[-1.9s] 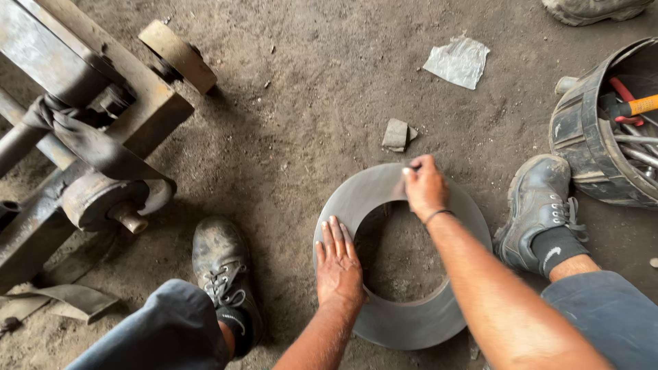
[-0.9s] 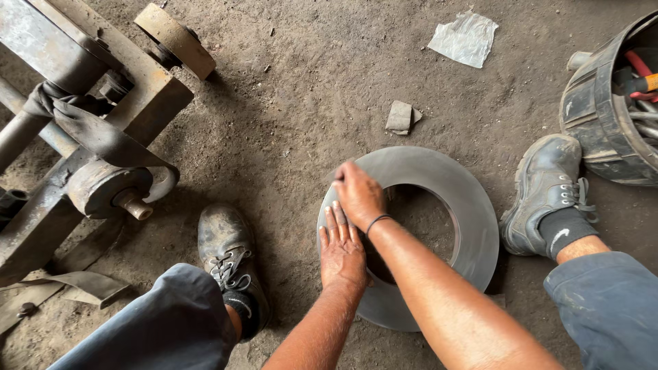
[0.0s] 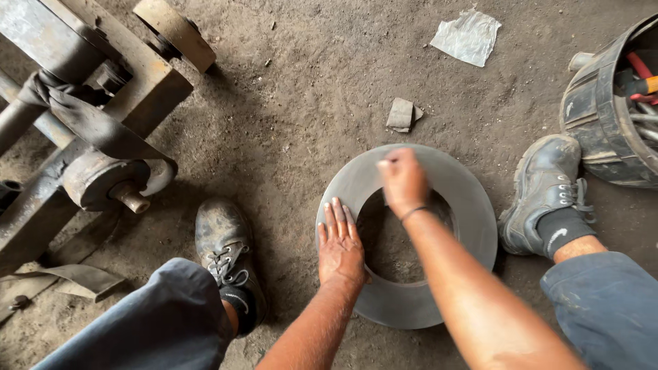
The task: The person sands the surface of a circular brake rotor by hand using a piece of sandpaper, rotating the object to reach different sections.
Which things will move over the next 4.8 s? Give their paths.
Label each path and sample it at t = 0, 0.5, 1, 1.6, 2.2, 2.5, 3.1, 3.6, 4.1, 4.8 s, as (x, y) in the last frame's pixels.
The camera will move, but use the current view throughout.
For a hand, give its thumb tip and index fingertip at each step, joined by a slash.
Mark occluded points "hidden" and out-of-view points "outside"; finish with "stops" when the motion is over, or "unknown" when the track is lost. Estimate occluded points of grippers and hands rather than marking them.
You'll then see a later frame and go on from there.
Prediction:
small dark gray piece of sandpaper: (390, 161) (344, 180) (398, 164) (342, 183) (331, 221) (339, 243) (349, 260) (347, 270) (346, 280) (345, 274)
left hand: (365, 283)/(343, 208) (363, 278)/(343, 207) (357, 267)/(342, 204) (360, 274)/(344, 205) (317, 258)/(312, 246) (330, 255)/(330, 240) (361, 302)/(356, 260) (356, 305)/(352, 261) (370, 343)/(362, 288) (366, 333)/(356, 282)
right hand: (382, 165)/(390, 161) (342, 184)/(345, 181) (390, 163)/(398, 161) (343, 184)/(346, 180) (329, 230)/(332, 225) (345, 262)/(347, 255) (339, 301)/(355, 261) (334, 299)/(351, 261) (345, 315)/(361, 278) (338, 312)/(356, 276)

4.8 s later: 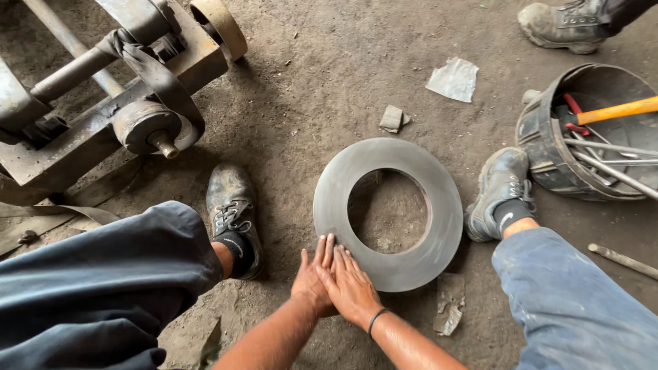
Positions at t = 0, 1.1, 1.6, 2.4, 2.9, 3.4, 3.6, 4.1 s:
small dark gray piece of sandpaper: (331, 238) (332, 173) (330, 227) (334, 212) (327, 225) (327, 185) (323, 225) (330, 187)
left hand: (344, 291)/(339, 247) (344, 212)/(341, 177) (346, 277)/(341, 237) (341, 261)/(341, 220) (346, 265)/(339, 226) (344, 229)/(336, 190) (345, 270)/(338, 231) (345, 226)/(343, 188)
right hand: (322, 267)/(340, 244) (329, 203)/(317, 183) (328, 262)/(343, 239) (322, 238)/(340, 217) (321, 256)/(337, 229) (314, 206)/(333, 184) (318, 252)/(335, 226) (322, 219)/(329, 195)

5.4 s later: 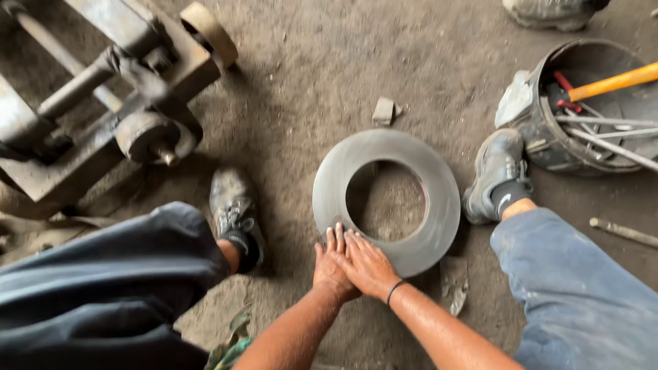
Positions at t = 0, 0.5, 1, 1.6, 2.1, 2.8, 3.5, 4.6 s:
small dark gray piece of sandpaper: (340, 229) (342, 237) (350, 236) (342, 241) (327, 195) (325, 204) (321, 186) (345, 239)
left hand: (363, 277)/(352, 233) (339, 261)/(342, 245) (332, 263)/(336, 243) (340, 247)/(323, 260) (326, 203)/(310, 216) (323, 212)/(309, 223) (321, 193)/(310, 202) (326, 248)/(327, 255)
right hand: (336, 258)/(349, 234) (343, 250)/(347, 233) (350, 249)/(353, 236) (342, 268)/(347, 240) (331, 222)/(332, 199) (332, 228)/(328, 206) (332, 206)/(324, 186) (357, 272)/(338, 239)

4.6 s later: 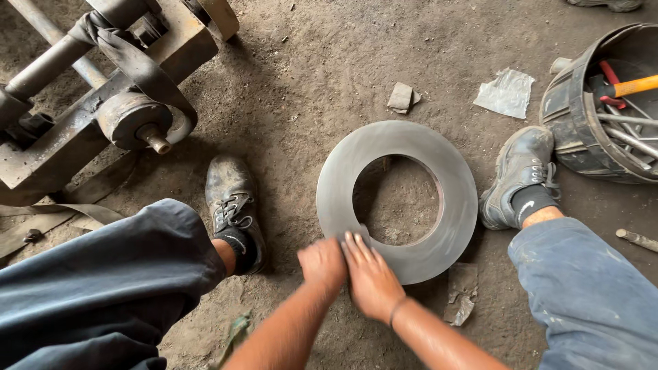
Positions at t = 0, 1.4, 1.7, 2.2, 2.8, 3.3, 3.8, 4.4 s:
small dark gray piece of sandpaper: (352, 236) (357, 241) (352, 208) (359, 223) (357, 232) (369, 251) (373, 232) (434, 249)
left hand: (331, 244)/(331, 250) (338, 261)/(338, 265) (330, 225)/(332, 230) (338, 242)/(338, 248) (335, 253)/(336, 256) (343, 273)/(339, 267) (349, 252)/(348, 254) (409, 255)/(405, 256)
right hand: (364, 275)/(345, 237) (361, 288)/(353, 247) (348, 248)/(342, 215) (356, 267)/(349, 229) (352, 280)/(348, 240) (359, 295)/(359, 252) (356, 279)/(368, 234) (404, 293)/(422, 252)

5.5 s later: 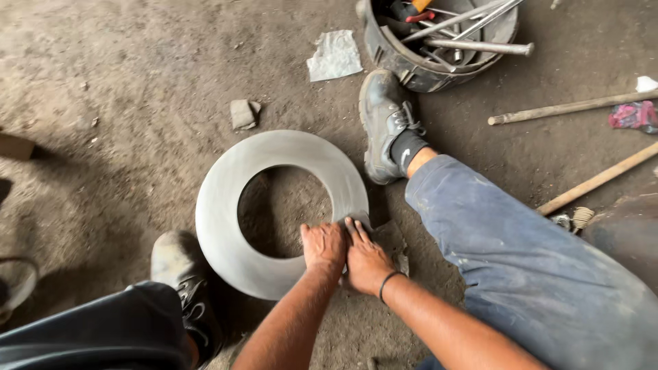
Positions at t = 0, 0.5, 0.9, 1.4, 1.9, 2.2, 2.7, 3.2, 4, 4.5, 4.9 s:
small dark gray piece of sandpaper: (356, 223) (350, 188) (357, 219) (352, 205) (353, 168) (354, 190) (355, 217) (351, 225) (348, 235) (347, 203) (343, 223)
left hand: (336, 240)/(333, 240) (329, 213)/(328, 213) (332, 231)/(332, 235) (331, 222)/(329, 222) (332, 186)/(333, 193) (331, 198)/(332, 204) (334, 237)/(333, 234) (331, 238)/(330, 242) (331, 257)/(329, 259) (332, 218)/(331, 222) (325, 244)/(327, 247)
right hand: (341, 275)/(345, 233) (336, 244)/(340, 199) (339, 271)/(343, 218) (344, 239)/(345, 214) (344, 216)/(345, 175) (341, 239)/(348, 201) (333, 278)/(347, 233) (336, 282)/(353, 252) (338, 301)/(350, 267) (345, 255)/(347, 219) (350, 261)/(338, 232)

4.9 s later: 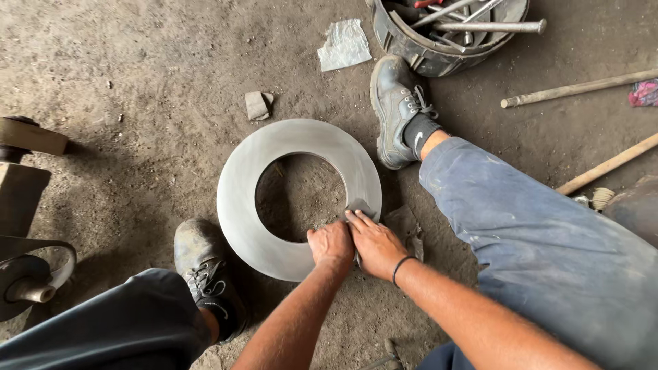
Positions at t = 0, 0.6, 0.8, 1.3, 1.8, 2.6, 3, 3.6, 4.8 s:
small dark gray piece of sandpaper: (359, 212) (354, 237) (353, 242) (355, 233) (345, 256) (368, 249) (375, 199) (388, 224) (373, 252)
left hand: (341, 233)/(343, 236) (323, 226)/(315, 238) (322, 225)/(314, 236) (324, 228)/(312, 237) (323, 226)/(314, 237) (321, 225)/(311, 235) (322, 226)/(312, 235) (321, 224)/(312, 233) (317, 223)/(308, 233)
right hand: (366, 249)/(354, 221) (350, 227)/(360, 225) (346, 237)/(360, 230) (345, 242)/(360, 234) (338, 263)/(349, 255) (357, 244)/(372, 244) (366, 193)/(380, 194) (378, 217)/(393, 219) (368, 249)/(378, 253)

